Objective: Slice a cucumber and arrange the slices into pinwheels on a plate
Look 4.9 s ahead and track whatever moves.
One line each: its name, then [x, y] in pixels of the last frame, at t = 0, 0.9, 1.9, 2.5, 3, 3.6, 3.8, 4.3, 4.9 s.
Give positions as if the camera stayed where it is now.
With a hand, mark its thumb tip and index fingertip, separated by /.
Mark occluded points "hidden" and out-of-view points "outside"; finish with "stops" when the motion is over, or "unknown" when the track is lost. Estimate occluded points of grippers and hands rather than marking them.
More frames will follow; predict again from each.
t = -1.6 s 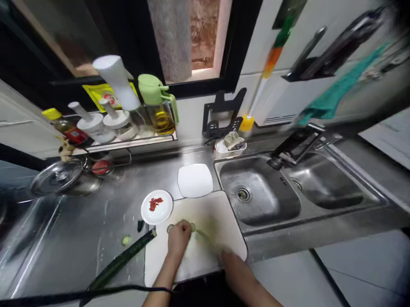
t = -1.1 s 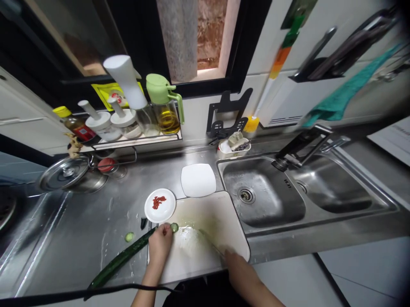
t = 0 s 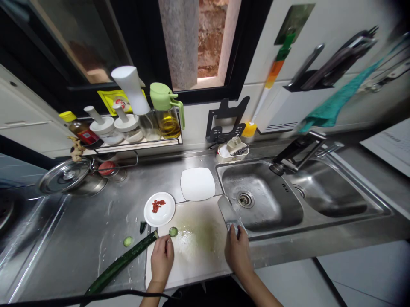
white square plate: [198, 184] [198, 184] [199, 183] [205, 220] [203, 223] stops
thin cucumber slice: [174, 231] [174, 231] [174, 231] [174, 231] [174, 231] [174, 231] [174, 231] [174, 231] [199, 235]
left hand: [169, 241]/[171, 237] [172, 230]/[173, 225] [187, 195]/[185, 194] [189, 238]/[187, 238] [189, 240]/[187, 239] [169, 235]/[169, 229] [169, 235]/[171, 230] [170, 233]/[171, 234] [198, 232]/[196, 233]
right hand: [233, 240]/[231, 224] [228, 224]/[226, 215] [216, 188]/[215, 186] [224, 228]/[225, 221] [223, 231]/[224, 225] [222, 231]/[224, 227] [222, 231]/[225, 227] [222, 232]/[224, 227] [203, 230]/[200, 229]

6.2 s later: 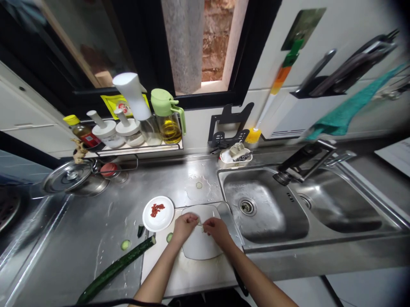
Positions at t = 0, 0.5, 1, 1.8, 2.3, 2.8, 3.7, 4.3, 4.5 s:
thin cucumber slice: [201, 223] [200, 214] stops
thin cucumber slice: [170, 238] [170, 238] [170, 238] [171, 238] [171, 237] [171, 236] [176, 236] [192, 232] [194, 233]
left hand: [198, 220]/[198, 220] [196, 208]/[199, 208] [195, 208]/[197, 208] [172, 228]/[173, 223] [168, 240]/[169, 234] [169, 238]/[169, 238] [175, 238]/[172, 242] [189, 225]/[189, 230] [192, 224]/[195, 232]
right hand: [206, 226]/[204, 228] [206, 214]/[205, 212] [204, 213]/[202, 214] [213, 232]/[209, 234] [213, 245]/[210, 248] [213, 246]/[210, 249] [204, 242]/[201, 242] [196, 231]/[195, 233] [197, 232]/[196, 233]

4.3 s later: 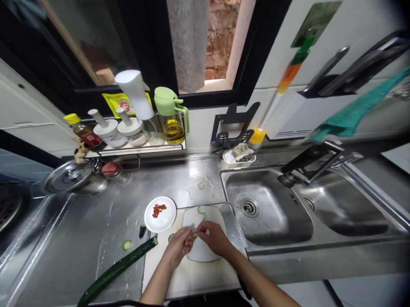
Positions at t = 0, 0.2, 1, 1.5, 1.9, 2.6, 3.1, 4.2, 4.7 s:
thin cucumber slice: [195, 235] [197, 235] [201, 217] stops
thin cucumber slice: [172, 238] [172, 238] [172, 238] [172, 238] [172, 238] [172, 238] [172, 238] [174, 238] [187, 241]
left hand: [192, 226]/[191, 232] [194, 226]/[198, 233] [197, 219]/[197, 219] [196, 216]/[198, 214] [197, 216]/[199, 214] [197, 216]/[200, 216] [172, 231]/[173, 226] [169, 239]/[173, 240] [184, 243]/[183, 245]
right hand: [199, 233]/[198, 235] [201, 235]/[199, 236] [208, 215]/[206, 217] [207, 208]/[205, 210] [206, 207]/[205, 210] [207, 209]/[205, 211] [216, 225]/[212, 226] [214, 245]/[210, 249] [200, 246]/[193, 237]

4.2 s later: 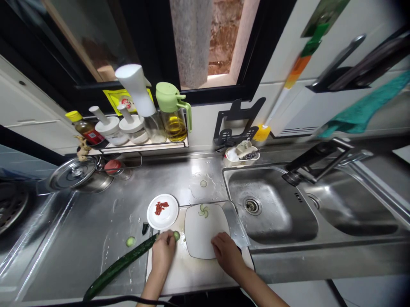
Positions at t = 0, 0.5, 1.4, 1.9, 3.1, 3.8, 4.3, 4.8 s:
thin cucumber slice: [176, 235] [189, 239] [209, 237] [215, 235] [221, 226] stops
left hand: [172, 236]/[175, 237] [186, 241]/[185, 243] [205, 233]/[206, 234] [215, 232]/[210, 230] [216, 230]/[218, 232] [214, 231]/[215, 230] [209, 230]/[211, 227] [173, 237]/[174, 231]
right hand: [217, 243]/[212, 247] [202, 244]/[196, 235] [216, 239]/[213, 241] [224, 236]/[220, 236] [227, 221]/[226, 224] [232, 231]/[225, 226] [231, 232]/[224, 226] [225, 242]/[217, 239]

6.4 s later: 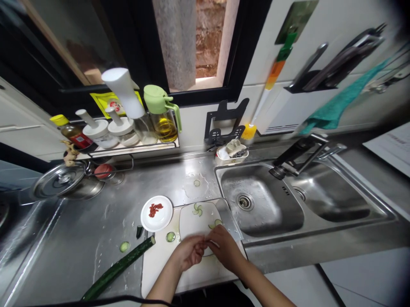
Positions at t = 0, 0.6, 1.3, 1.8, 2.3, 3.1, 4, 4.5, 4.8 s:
thin cucumber slice: [205, 240] [213, 236] [215, 224] stops
thin cucumber slice: [170, 237] [170, 237] [170, 237] [170, 237] [170, 237] hidden [175, 236] [192, 236] [194, 237]
left hand: [205, 234]/[205, 239] [212, 230]/[210, 229] [211, 220]/[214, 221] [211, 219]/[213, 221] [211, 219]/[213, 221] [181, 231]/[182, 227] [172, 237]/[173, 238] [191, 237]/[191, 239] [190, 225]/[193, 237]
right hand: [207, 241]/[205, 244] [221, 239]/[217, 241] [221, 228]/[219, 230] [220, 226]/[218, 229] [220, 225]/[218, 228] [220, 233]/[216, 234] [210, 246]/[206, 247] [196, 237]/[191, 236] [198, 234]/[195, 237]

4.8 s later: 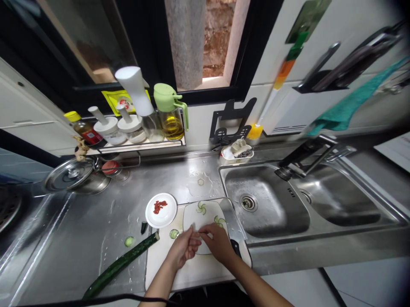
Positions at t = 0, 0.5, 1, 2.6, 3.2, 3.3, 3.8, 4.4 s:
thin cucumber slice: [199, 235] [205, 235] [206, 234] [207, 242] stops
left hand: [194, 223]/[197, 234] [202, 233]/[202, 229] [202, 233]/[201, 229] [201, 236]/[205, 236] [202, 235]/[205, 238] [202, 235]/[205, 238] [174, 235]/[174, 231] [172, 235]/[174, 237]
right hand: [202, 232]/[199, 234] [207, 234]/[205, 234] [213, 236]/[210, 234] [213, 253]/[208, 253] stops

